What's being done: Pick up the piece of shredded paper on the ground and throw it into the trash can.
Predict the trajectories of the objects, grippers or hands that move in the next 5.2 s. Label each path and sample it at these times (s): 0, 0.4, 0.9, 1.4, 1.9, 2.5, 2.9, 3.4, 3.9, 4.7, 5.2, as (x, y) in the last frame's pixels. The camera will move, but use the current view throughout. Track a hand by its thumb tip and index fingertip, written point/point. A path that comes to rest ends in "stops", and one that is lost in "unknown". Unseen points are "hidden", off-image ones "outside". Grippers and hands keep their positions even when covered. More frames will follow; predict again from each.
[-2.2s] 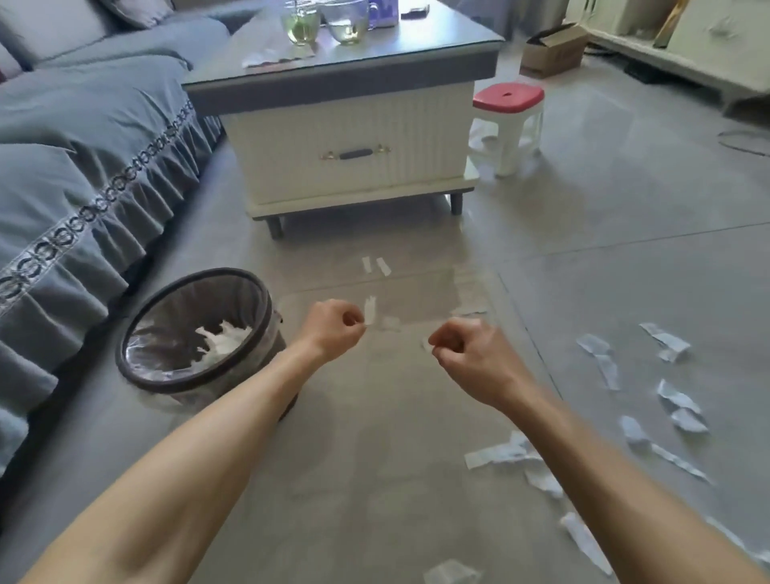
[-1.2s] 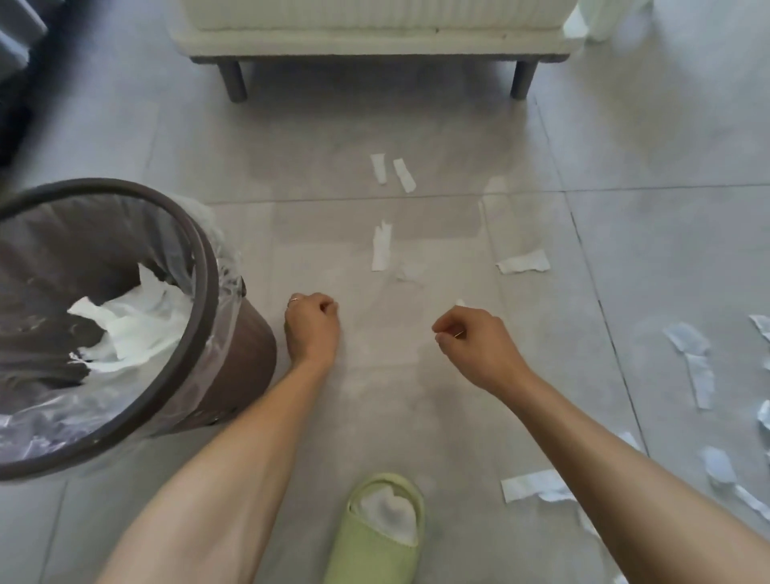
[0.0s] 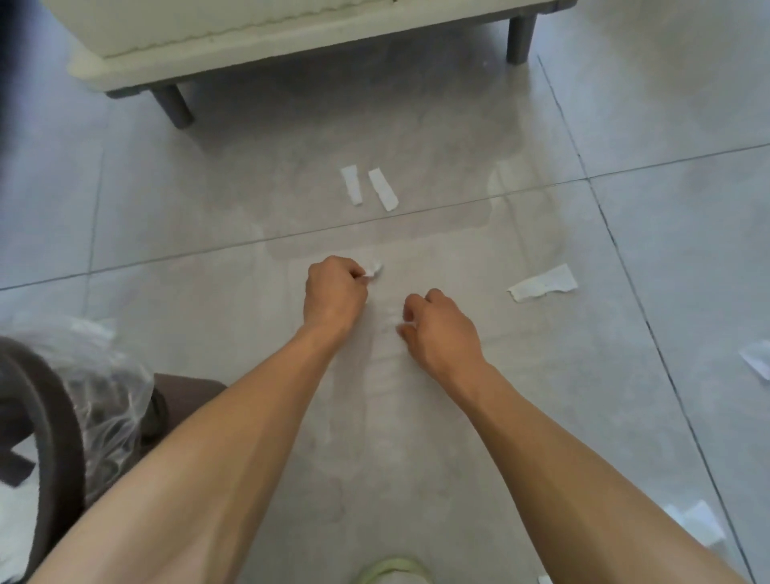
white paper scraps: (372, 271) (374, 209) (401, 202) (442, 272) (423, 365) outside outside outside outside outside outside
white paper scraps: (396, 318) (426, 260) (455, 263) (492, 310) hidden hidden hidden outside outside outside outside
left hand: (359, 276)/(365, 275) (366, 201)/(367, 204) (390, 198)/(397, 197) (428, 263)/(435, 263) (411, 360)/(416, 356) outside outside outside outside outside/(704, 563) outside
right hand: (402, 321)/(412, 310) (436, 252)/(444, 257) (466, 259)/(472, 263) (518, 310)/(503, 308) (488, 404)/(469, 401) outside outside outside outside outside outside

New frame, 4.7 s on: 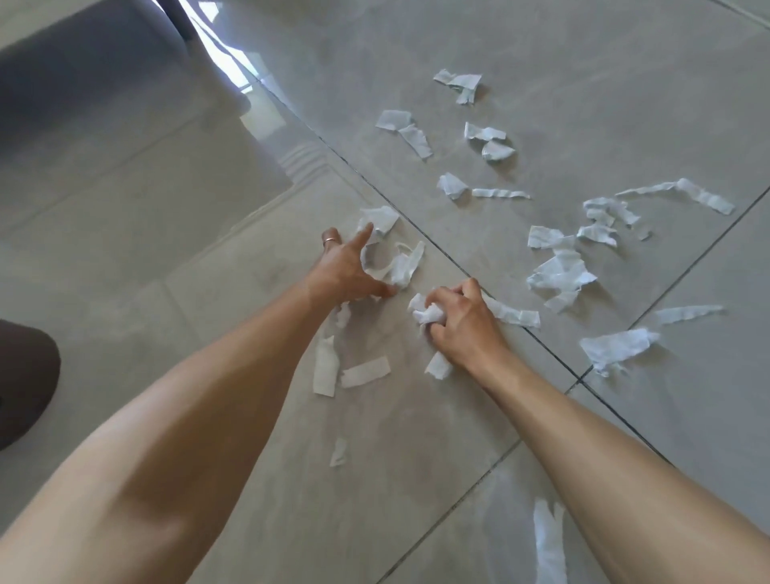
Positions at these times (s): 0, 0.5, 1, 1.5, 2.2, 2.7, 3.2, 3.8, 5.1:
white paper scraps: (367, 263) (337, 287) (268, 342) (66, 317) outside hidden hidden hidden hidden
white paper scraps: (426, 313) (365, 354) (331, 361) (152, 289) outside hidden hidden hidden hidden
left hand: (393, 289)/(371, 227) (337, 290)/(330, 288) (269, 345)/(263, 350) (74, 324)/(69, 329) outside outside outside outside (327, 465)/(344, 414)
right hand: (433, 318)/(431, 307) (364, 368)/(363, 338) (343, 376)/(338, 371) (145, 296)/(169, 308) outside outside outside outside (404, 389)/(400, 382)

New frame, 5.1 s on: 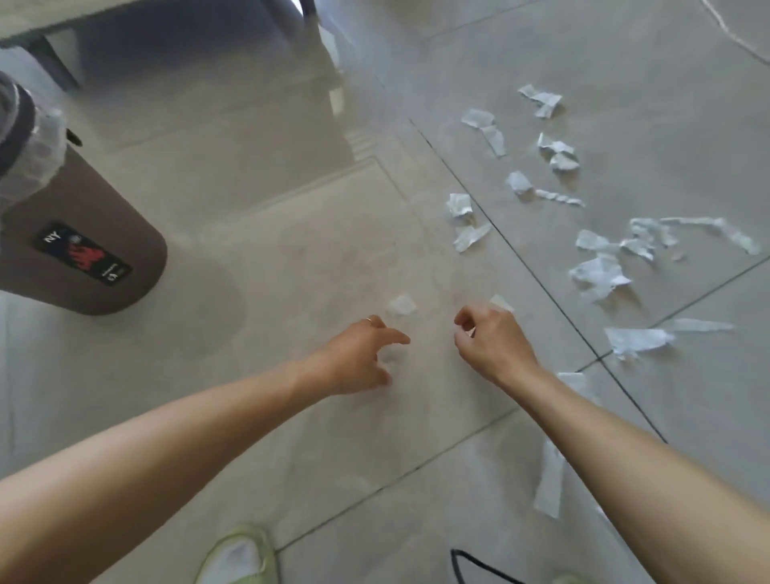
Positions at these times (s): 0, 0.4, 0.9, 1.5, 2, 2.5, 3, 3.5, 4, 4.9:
small white paper scraps: (402, 305) (402, 305) (411, 293) (441, 246) (463, 212) (486, 201) (474, 237) (527, 250) (471, 224) outside
white paper strips: (500, 303) (485, 324) (474, 304) (460, 249) (464, 248) (506, 232) (523, 260) (563, 272) (534, 249) outside
left hand: (387, 375)/(404, 342) (393, 350)/(411, 343) (408, 288)/(409, 292) (444, 214)/(445, 209) (457, 211)/(468, 215) (480, 204)/(492, 193) (480, 240)/(482, 235) (531, 249)/(528, 249) (482, 226)/(479, 228) outside
right hand: (461, 329)/(456, 325) (481, 312)/(494, 278) (496, 287)/(481, 286) (475, 236)/(474, 212) (478, 235)/(476, 238) (528, 219)/(525, 224) (540, 248)/(537, 249) (586, 265)/(571, 266) (541, 248)/(541, 238) outside

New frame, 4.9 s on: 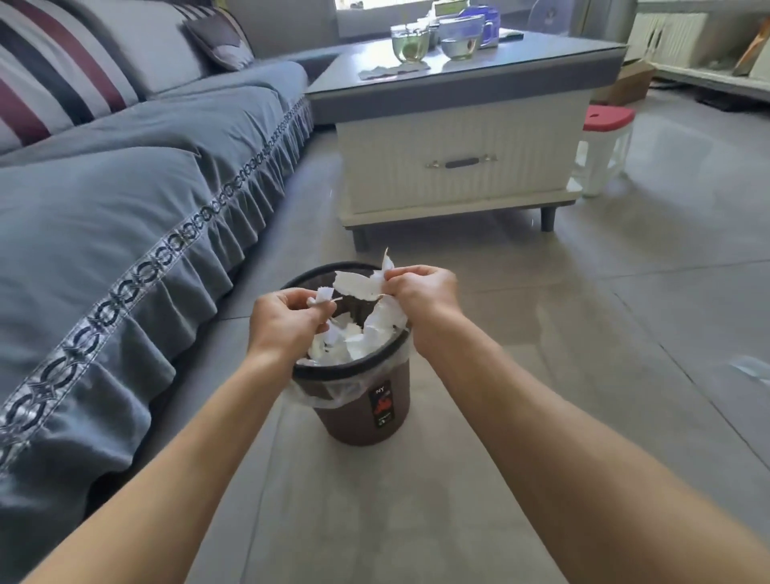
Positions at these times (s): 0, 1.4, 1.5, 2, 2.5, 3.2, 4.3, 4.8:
torn white paper pieces: (752, 368) (752, 368) (752, 368) (752, 368) (764, 388) (754, 402) outside outside
left hand: (336, 299)/(330, 302) outside outside outside outside (769, 389)/outside outside outside
right hand: (385, 287)/(382, 277) outside outside outside outside outside outside outside

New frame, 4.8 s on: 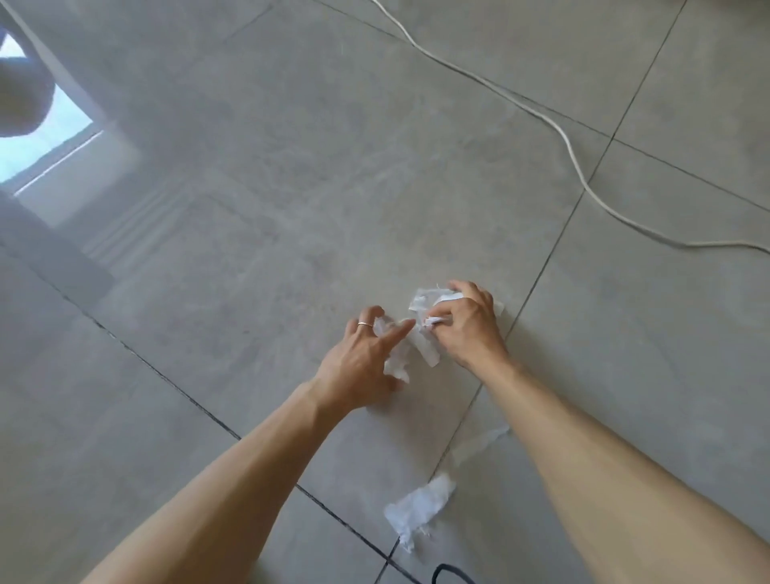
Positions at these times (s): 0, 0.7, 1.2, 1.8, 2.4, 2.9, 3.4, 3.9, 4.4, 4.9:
torn white paper pieces: (391, 343) (369, 358) hidden hidden hidden hidden hidden hidden hidden hidden
crumpled white paper pieces: (434, 311) (459, 327) hidden hidden hidden hidden hidden hidden hidden hidden
left hand: (399, 381)/(411, 319) (357, 371)/(362, 370) unknown
right hand: (431, 323)/(426, 323) (477, 344)/(459, 352) unknown

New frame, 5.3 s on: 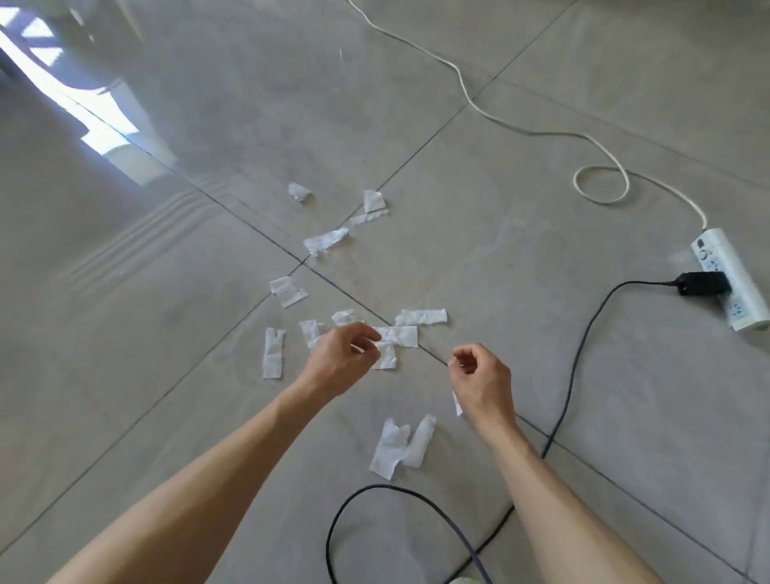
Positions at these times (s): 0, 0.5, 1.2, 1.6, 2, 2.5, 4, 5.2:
bunch of white paper strips: (401, 447) (401, 447) (393, 407) (370, 343) (368, 335) (279, 352) (336, 245) (307, 218)
bunch of white paper scraps: (457, 402) (454, 372) (420, 344) (402, 328) (389, 329) (311, 355) (362, 207) (340, 184)
left hand: (372, 352)/(379, 342) (377, 436)/(421, 411) (391, 406)/(393, 400) (367, 352)/(365, 327) (365, 340)/(366, 344) (276, 350)/(282, 333) (323, 243)/(332, 228) (296, 213)/(296, 218)
right hand: (453, 361)/(451, 356) (448, 411)/(446, 375) (456, 392)/(444, 389) (411, 331)/(412, 311) (402, 330)/(399, 334) (307, 355)/(314, 335) (363, 212)/(365, 186) (345, 183)/(350, 189)

